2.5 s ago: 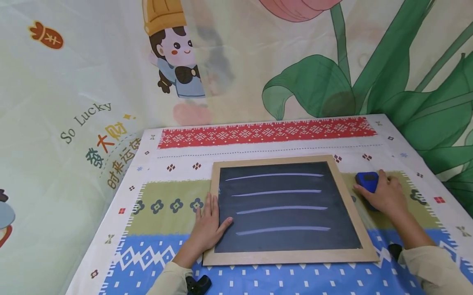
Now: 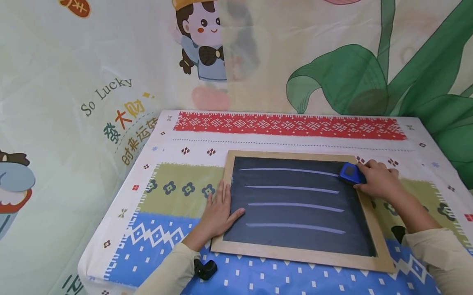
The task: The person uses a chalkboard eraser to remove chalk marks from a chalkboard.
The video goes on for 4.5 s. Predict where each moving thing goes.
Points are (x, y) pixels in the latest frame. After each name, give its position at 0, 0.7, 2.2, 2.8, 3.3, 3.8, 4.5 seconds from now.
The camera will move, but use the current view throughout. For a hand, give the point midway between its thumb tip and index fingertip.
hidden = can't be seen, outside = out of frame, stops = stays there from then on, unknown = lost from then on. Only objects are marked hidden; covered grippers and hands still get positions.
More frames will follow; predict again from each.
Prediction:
blue chalkboard eraser: (356, 175) (351, 173) (319, 169) (307, 168) (298, 167) (294, 167) (285, 166)
right hand: (356, 176) (350, 176) (317, 170) (305, 169) (297, 168) (292, 168) (284, 167)

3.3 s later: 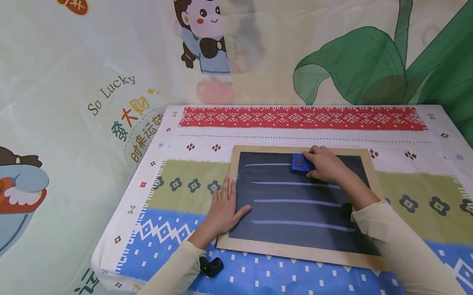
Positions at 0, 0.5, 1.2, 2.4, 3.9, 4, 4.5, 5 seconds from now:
blue chalkboard eraser: (305, 163) (300, 163) (291, 163) (278, 163) (264, 162) (261, 163) (251, 163) (248, 164)
right hand: (304, 164) (299, 164) (290, 163) (277, 163) (263, 164) (260, 164) (251, 164) (248, 164)

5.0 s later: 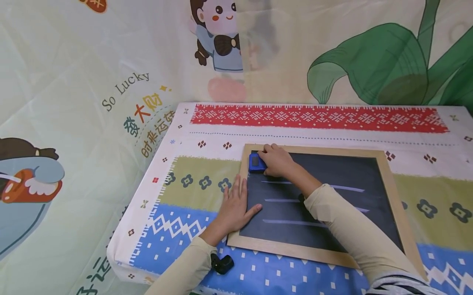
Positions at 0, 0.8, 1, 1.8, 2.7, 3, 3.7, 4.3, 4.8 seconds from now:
blue chalkboard eraser: (259, 163) (262, 162) (268, 163) (288, 163) (320, 165) (334, 165) (354, 168) (357, 171) (359, 186)
right hand: (259, 163) (263, 163) (268, 162) (287, 163) (319, 165) (333, 167) (353, 170) (354, 173) (357, 188)

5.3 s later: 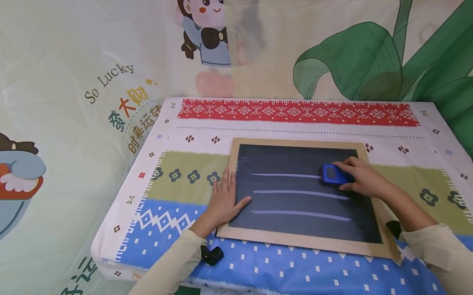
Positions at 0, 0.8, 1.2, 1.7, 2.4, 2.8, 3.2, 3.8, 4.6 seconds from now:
blue chalkboard eraser: (338, 175) (313, 173) (299, 172) (289, 172) (276, 171) (268, 172) (260, 171) (249, 171) (247, 171)
right hand: (335, 176) (311, 174) (297, 173) (287, 172) (275, 172) (266, 172) (258, 172) (248, 171) (246, 171)

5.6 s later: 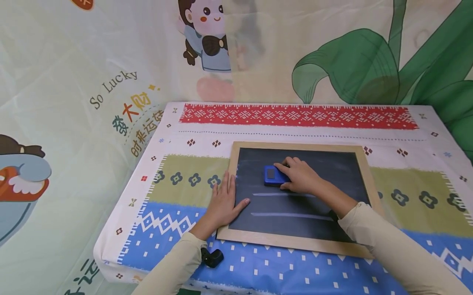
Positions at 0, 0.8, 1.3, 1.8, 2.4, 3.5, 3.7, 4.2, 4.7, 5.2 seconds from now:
blue chalkboard eraser: (277, 175) (294, 176) (302, 178) (311, 179) (325, 180) (339, 181) (339, 180) (342, 185) (341, 196) (335, 195)
right hand: (275, 176) (293, 177) (301, 178) (311, 179) (325, 180) (339, 183) (339, 182) (340, 187) (340, 197) (334, 197)

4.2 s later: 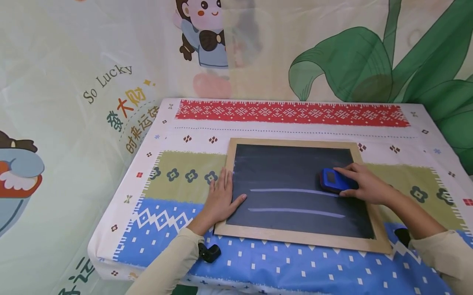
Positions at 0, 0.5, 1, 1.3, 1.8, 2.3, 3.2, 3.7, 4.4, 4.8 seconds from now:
blue chalkboard eraser: (338, 181) (337, 192) (331, 191) (319, 190) (314, 190) (314, 192) (292, 190) (276, 189) (261, 188) (245, 187)
right hand: (336, 183) (336, 193) (330, 193) (317, 190) (311, 191) (310, 192) (289, 191) (274, 190) (258, 189) (243, 188)

